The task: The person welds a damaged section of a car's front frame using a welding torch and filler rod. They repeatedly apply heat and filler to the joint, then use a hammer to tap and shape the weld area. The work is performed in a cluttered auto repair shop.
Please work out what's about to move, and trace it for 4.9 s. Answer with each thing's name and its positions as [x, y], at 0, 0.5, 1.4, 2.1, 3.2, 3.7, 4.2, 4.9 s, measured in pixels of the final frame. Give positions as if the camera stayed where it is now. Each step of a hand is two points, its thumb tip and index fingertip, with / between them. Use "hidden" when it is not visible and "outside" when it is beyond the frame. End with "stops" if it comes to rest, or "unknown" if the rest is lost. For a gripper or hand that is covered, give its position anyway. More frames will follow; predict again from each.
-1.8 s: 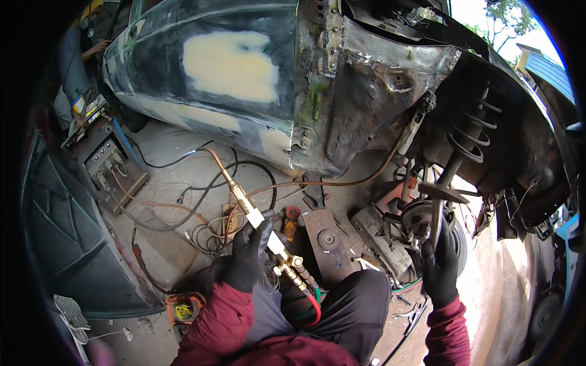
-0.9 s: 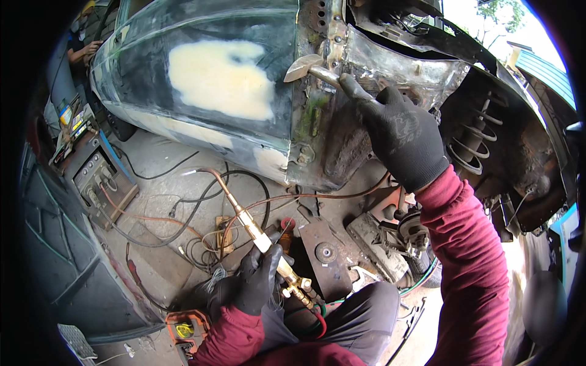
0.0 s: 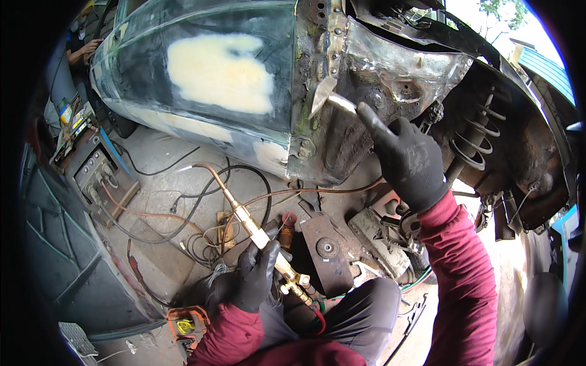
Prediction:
brass welding torch: [258, 236] [262, 236] [267, 245] [365, 247] [477, 154] [477, 125] [467, 122] [461, 107]
filler wire with coiled end: [274, 289] [276, 290] [283, 307] [344, 328] [293, 149] [313, 134] [307, 136] [307, 135]
metal-handled body hammer: [348, 106] [335, 81] hidden hidden hidden hidden hidden hidden
left hand: [271, 244]/[276, 234] [276, 241]/[278, 233] [278, 249]/[284, 238] [379, 266]/[385, 248] [275, 180]/[282, 164] [307, 156]/[311, 142] [299, 160]/[306, 143] [300, 158]/[306, 141]
right hand: [384, 142]/[360, 108] [365, 114]/[345, 80] [382, 339]/[388, 335] [414, 329]/[404, 291] [511, 240]/[504, 227] [528, 203]/[518, 193] [525, 191]/[516, 178] [519, 169]/[512, 158]

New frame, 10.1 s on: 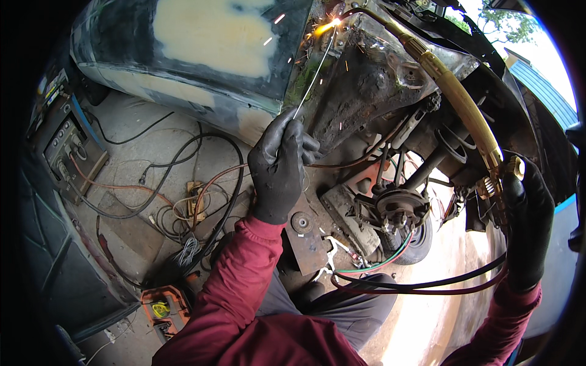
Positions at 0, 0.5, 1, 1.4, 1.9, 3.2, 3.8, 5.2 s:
brass welding torch: [463, 106] [464, 107] [464, 108] [463, 111] [462, 113] [448, 122] [406, 229] [390, 236]
filler wire with coiled end: [300, 106] [301, 106] [300, 106] [300, 106] [299, 106] [290, 124] [332, 238] [322, 241]
left hand: [294, 124]/[299, 107] [294, 125]/[299, 107] [294, 126]/[299, 108] [293, 126]/[299, 108] [292, 125]/[298, 109] [282, 146]/[288, 126] [320, 269]/[324, 245] [327, 264]/[319, 229]
right hand: [508, 175]/[506, 160] [508, 177]/[506, 160] [507, 177]/[505, 161] [505, 175]/[503, 159] [503, 177]/[501, 162] [490, 192]/[491, 177] [421, 288]/[418, 277] [399, 297]/[398, 279]

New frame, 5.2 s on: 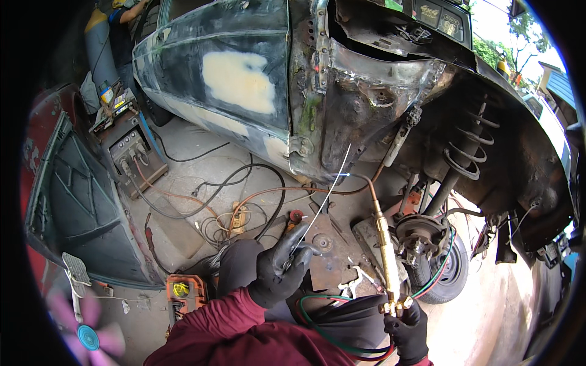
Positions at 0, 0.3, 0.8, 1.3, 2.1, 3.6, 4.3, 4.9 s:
brass welding torch: [386, 252] [423, 229] [444, 186] [422, 230] [443, 199] [419, 205] stops
filler wire with coiled end: [304, 234] [333, 218] [385, 149] [469, 242] [330, 185] [454, 204] [456, 208] [458, 209]
left hand: [306, 255]/[303, 225] [336, 242]/[330, 194] [359, 214]/[354, 154] [406, 319]/[433, 284] [343, 217]/[335, 164] [430, 290]/[438, 248] [429, 289]/[434, 254] [432, 287]/[436, 254]
right hand: [389, 316]/[393, 298] [441, 288]/[442, 275] [477, 257]/[481, 239] [450, 290]/[449, 281] [476, 265]/[474, 254] [457, 256]/[456, 252] stops

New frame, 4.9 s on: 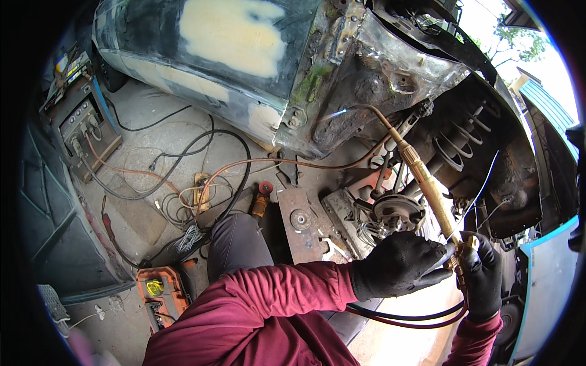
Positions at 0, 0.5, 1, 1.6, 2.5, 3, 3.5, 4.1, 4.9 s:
brass welding torch: [434, 199] [453, 179] [477, 120] [464, 89] [457, 86] stops
filler wire with coiled end: [469, 209] [440, 161] [297, 96] [298, 93] stops
left hand: [443, 274]/[449, 246] [422, 236]/[429, 180] [286, 113]/[295, 97] [288, 108]/[295, 92] stops
right hand: [468, 247]/[460, 239] [489, 237]/[479, 226] [518, 180]/[516, 172] [515, 151]/[511, 142] [507, 145]/[505, 136] [505, 145]/[503, 136] [504, 146]/[504, 136] [503, 147]/[504, 136] [501, 150]/[502, 136]

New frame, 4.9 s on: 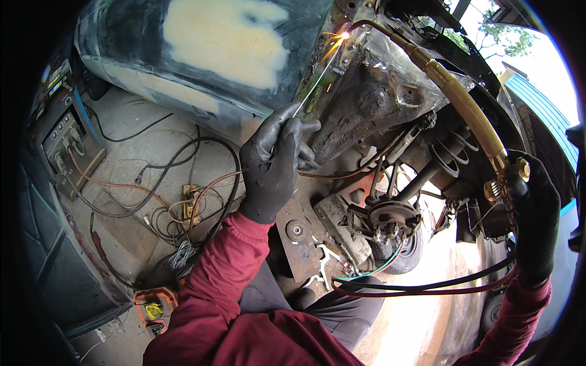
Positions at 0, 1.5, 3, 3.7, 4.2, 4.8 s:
brass welding torch: [466, 108] [465, 112] [339, 289] [214, 244] [259, 255] [249, 228]
filler wire with coiled end: [302, 104] [300, 110] [314, 319] [216, 299] [263, 301] [248, 266]
flat scraper with yellow handle: hidden hidden hidden [329, 347] [345, 312] [392, 123]
left hand: [292, 123]/[298, 104] [289, 129]/[294, 107] [323, 265]/[326, 264] [219, 229]/[217, 214] [250, 237]/[253, 237] [244, 213]/[247, 218]
right hand: [509, 174]/[508, 157] [506, 175]/[504, 161] [357, 329]/[367, 299] [327, 351]/[330, 351] [343, 337]/[342, 338] [385, 153]/[382, 132]

